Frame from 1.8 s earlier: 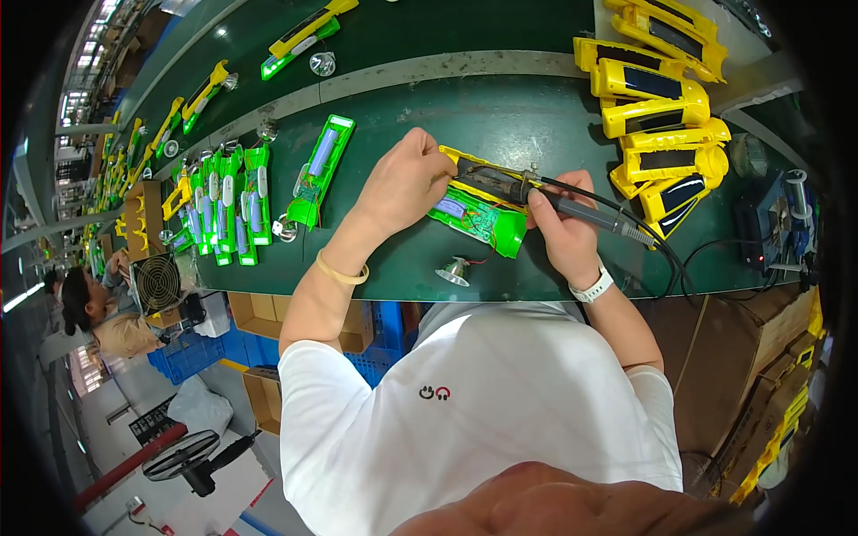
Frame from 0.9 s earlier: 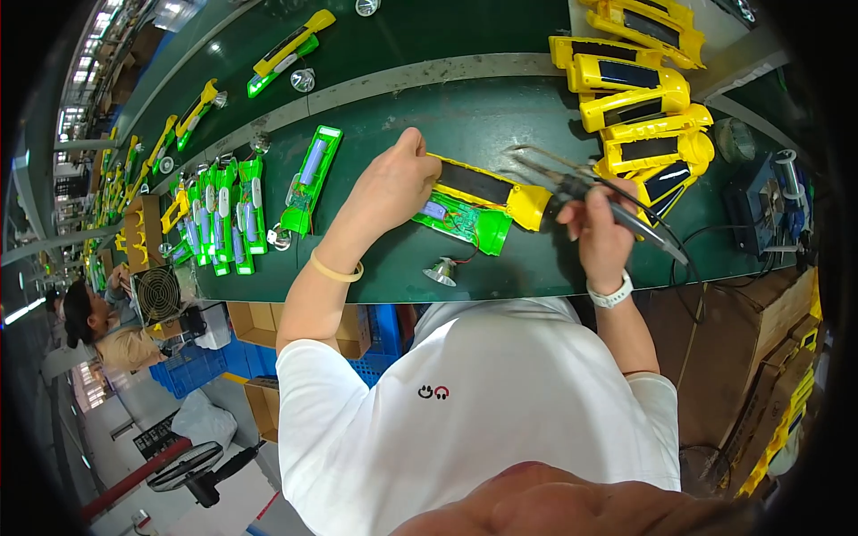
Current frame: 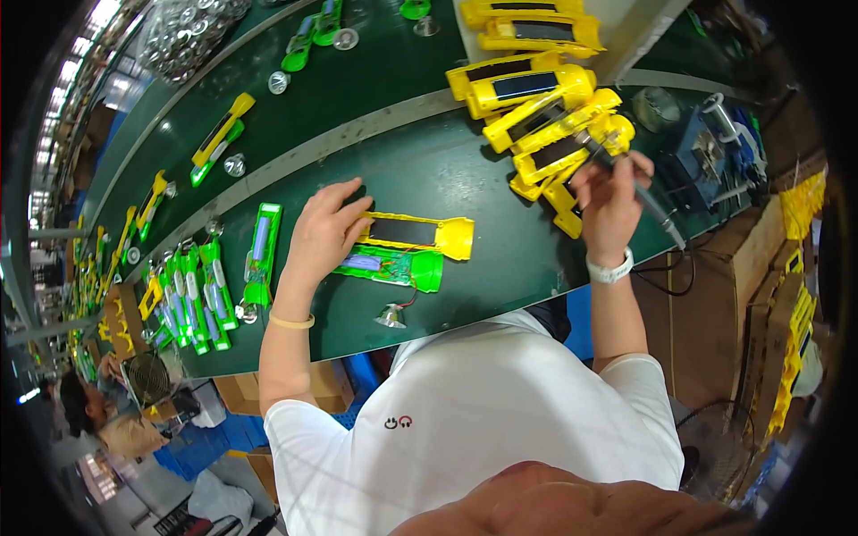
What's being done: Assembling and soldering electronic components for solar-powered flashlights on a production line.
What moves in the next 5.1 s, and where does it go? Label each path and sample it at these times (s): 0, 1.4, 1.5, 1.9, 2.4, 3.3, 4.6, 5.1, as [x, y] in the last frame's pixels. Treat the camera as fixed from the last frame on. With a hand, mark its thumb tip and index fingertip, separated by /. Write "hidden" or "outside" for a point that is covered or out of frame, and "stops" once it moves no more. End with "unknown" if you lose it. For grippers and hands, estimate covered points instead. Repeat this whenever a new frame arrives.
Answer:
soldering iron: [627, 181] [504, 182] [506, 183] [508, 183] [507, 177] [511, 176] [547, 187] [543, 184]
yellow solar panel shell: [416, 234] [311, 87] stops
yellow solar panel shell: [563, 154] [413, 213] [412, 213] [419, 219] [419, 215] [421, 223] [396, 224] [396, 224]
green flashlight body: [328, 20] [323, 24] [317, 29] [315, 35] [273, 68] [217, 257] [402, 261] [402, 261]
green flashlight body: [299, 43] hidden hidden [306, 64] [301, 73] [244, 241] stops
purple cylindrical battery: hidden hidden hidden hidden hidden hidden [271, 244] [234, 251]
left hand: [362, 218]/[362, 202] [337, 30]/[314, 15] [334, 32]/[309, 24] [277, 53]/[307, 24] [276, 102]/[270, 67] [241, 276]/[206, 257] [271, 255]/[266, 241] [236, 268]/[227, 272]
right hand: [624, 163]/[620, 154] [502, 194]/[503, 175] [504, 195]/[505, 175] [507, 193]/[506, 176] [503, 181]/[506, 168] [500, 173]/[501, 161] [548, 192]/[550, 174] [548, 191]/[548, 174]

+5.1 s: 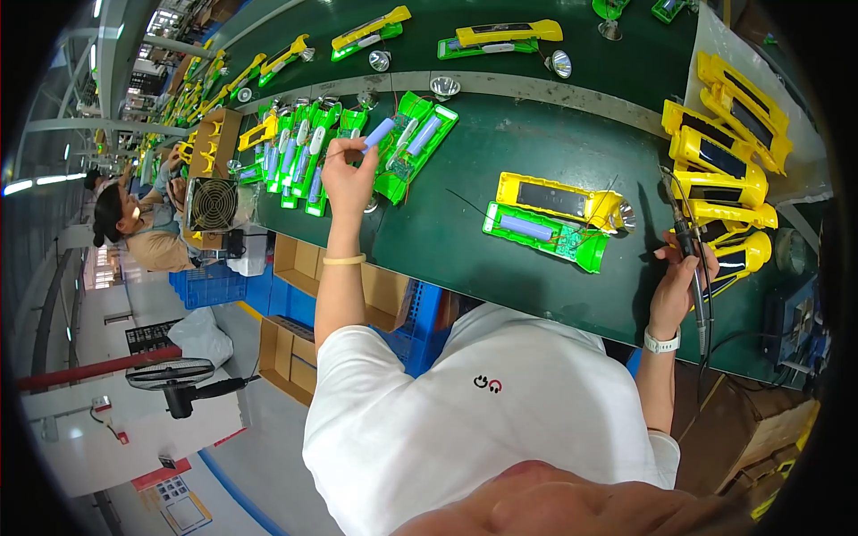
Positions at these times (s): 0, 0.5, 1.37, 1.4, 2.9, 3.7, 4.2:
soldering iron: [689, 249] [691, 250] [699, 274] [700, 277] [652, 299] [668, 242] [653, 232]
green flashlight body: [544, 236] [544, 236] [544, 236] [544, 236] [561, 238] [565, 240] [570, 243]
purple cylindrical battery: [379, 133] [385, 142] [385, 152] stops
left hand: [372, 150]/[360, 149] [378, 164]/[372, 145] [403, 179]/[386, 140] [419, 189]/[410, 153] [542, 255]/[556, 247] [544, 253]/[558, 247] [573, 238]/[579, 213]
right hand: [691, 259]/[696, 244] [692, 260]/[697, 245] [704, 280]/[706, 262] [704, 281]/[707, 264] [633, 288]/[646, 285] [665, 254]/[675, 229] [646, 234]/[654, 217]

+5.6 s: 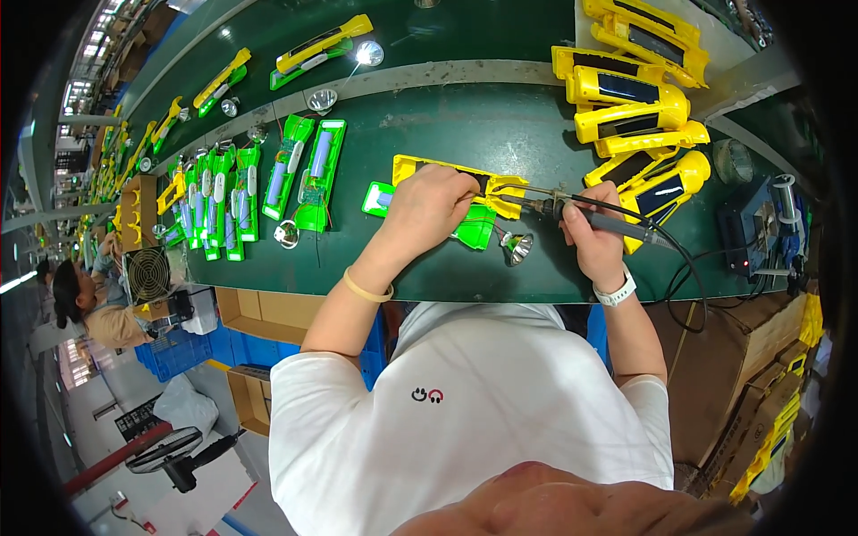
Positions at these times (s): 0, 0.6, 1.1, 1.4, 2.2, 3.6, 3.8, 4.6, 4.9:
soldering iron: [590, 217] [592, 217] [582, 199] [584, 208] [533, 214] [748, 215] [736, 158] [628, 207] [571, 218]
yellow solar panel shell: [463, 182] [460, 182] [474, 199] [485, 206] [457, 195] [475, 205] [478, 204] [471, 231] [408, 47]
green flashlight body: [432, 214] [432, 214] [432, 214] [432, 214] [432, 214] [432, 214] [432, 214] [456, 258] [400, 75]
yellow solar panel shell: hidden hidden hidden hidden hidden hidden hidden [496, 151] [449, 160]
left hand: [469, 197]/[470, 190] [467, 196]/[469, 192] [481, 209]/[483, 202] [483, 217]/[480, 206] [423, 195]/[424, 193] [412, 196]/[411, 192] [418, 194]/[414, 191] [417, 259]/[425, 235] [376, 97]/[364, 60]
right hand: [566, 209]/[582, 205] [572, 208]/[583, 204] [564, 190]/[573, 182] [567, 200]/[574, 192] [502, 210]/[522, 204] [754, 206]/[753, 188] [736, 141]/[728, 125] [637, 206]/[636, 187] [572, 238]/[576, 196]

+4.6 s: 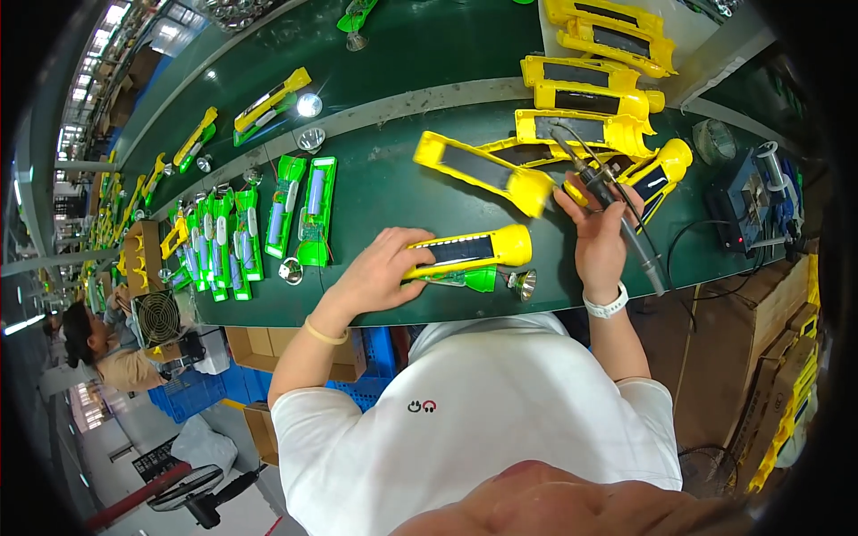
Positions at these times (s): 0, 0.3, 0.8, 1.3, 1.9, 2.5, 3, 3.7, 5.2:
soldering iron: [614, 208] [560, 226] [538, 237] [534, 235] [560, 206] [634, 240] [618, 261] [588, 274] [620, 229]
yellow solar panel shell: [466, 251] [390, 81] [370, 44] stops
green flashlight body: [456, 277] [385, 108] [358, 69] stops
yellow solar panel shell: [483, 172] [439, 186] [437, 181] [439, 190] [459, 189] [476, 192] stops
green flashlight body: [358, 12] [358, 12] [358, 12] [317, 45] [426, 248] [482, 235] [473, 231] [482, 230] [459, 238]
left hand: [419, 283]/[424, 259] [365, 132]/[350, 97] [344, 1]/outside [330, 44]/[326, 17] [439, 264]/[409, 229] [444, 246]/[443, 214] [437, 248]/[440, 233] [461, 251]/[484, 241] [487, 209]/[493, 201]
right hand: [622, 205]/[619, 187] [563, 245]/[563, 204] [525, 251]/[518, 223] [507, 237]/[511, 214] [550, 205]/[546, 189] [642, 238]/[634, 213] [618, 262]/[616, 243] [561, 267]/[575, 260] [601, 218]/[611, 212]

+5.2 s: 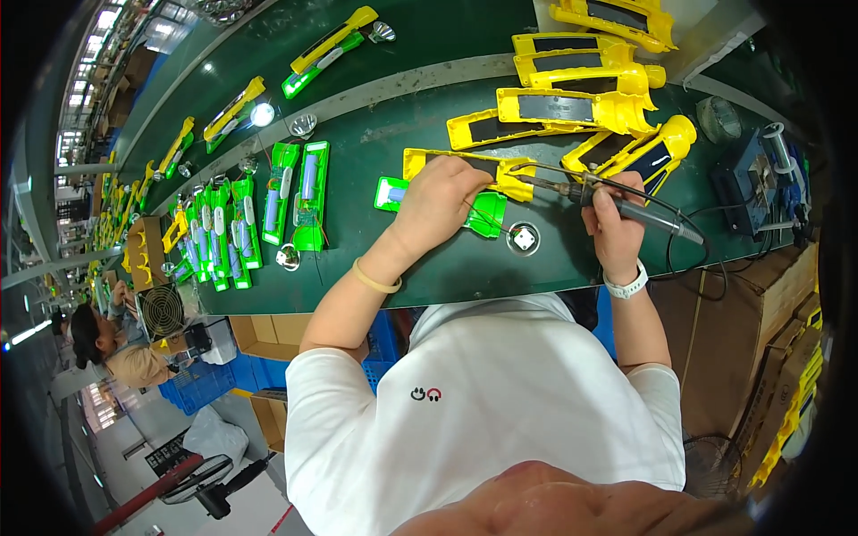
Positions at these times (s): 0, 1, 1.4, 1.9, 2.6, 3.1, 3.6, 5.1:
soldering iron: [619, 205] [595, 197] [591, 178] [603, 199] [632, 214] [581, 206] [551, 202] [558, 198]
yellow solar panel shell: [469, 172] [467, 175] [471, 175] [486, 191] [487, 190] [482, 188] [478, 187] [479, 194]
left hand: [480, 187]/[485, 179] [480, 190]/[483, 184] [482, 190]/[485, 183] [495, 210]/[499, 202] [499, 212]/[496, 198] [430, 190]/[429, 187] stops
right hand: [599, 193]/[610, 187] [562, 192]/[579, 184] [563, 168]/[572, 154] [583, 187]/[589, 173] [617, 203]/[628, 193] [554, 198]/[575, 186] [517, 197]/[535, 190] [524, 194]/[541, 189]

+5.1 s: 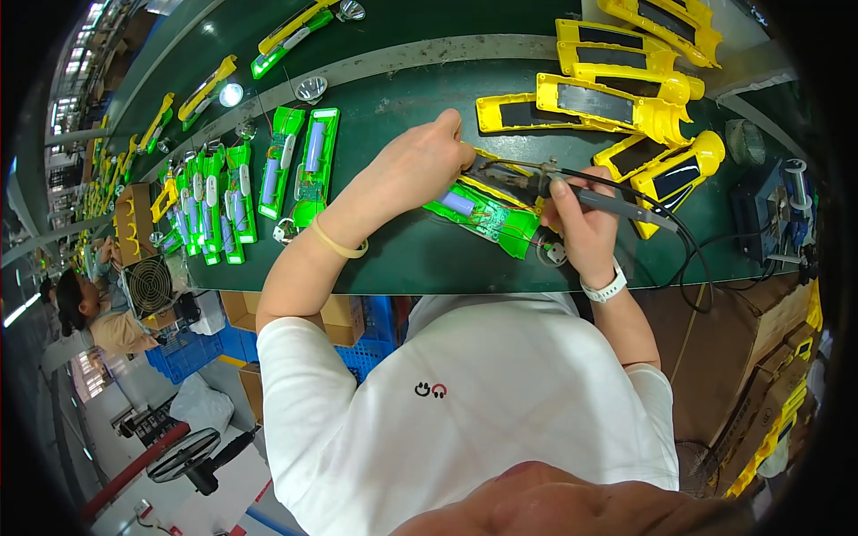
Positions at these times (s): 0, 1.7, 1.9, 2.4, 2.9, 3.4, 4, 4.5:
soldering iron: [590, 198] [633, 230] [647, 242] [641, 235] [659, 245] [668, 232] [602, 204] [710, 193]
left hand: [456, 168]/[454, 167] [512, 209]/[511, 207] [520, 204]/[515, 205] [525, 200]/[519, 202] [524, 201]/[518, 201] [509, 200]/[504, 196] [505, 195]/[500, 191] [520, 202]/[516, 199]
right hand: [555, 189]/[572, 186] [621, 224]/[628, 210] [632, 235]/[645, 224] [607, 230]/[623, 220] [642, 236]/[653, 223] [663, 226]/[671, 211] [589, 198]/[596, 186] [707, 181]/[706, 162]

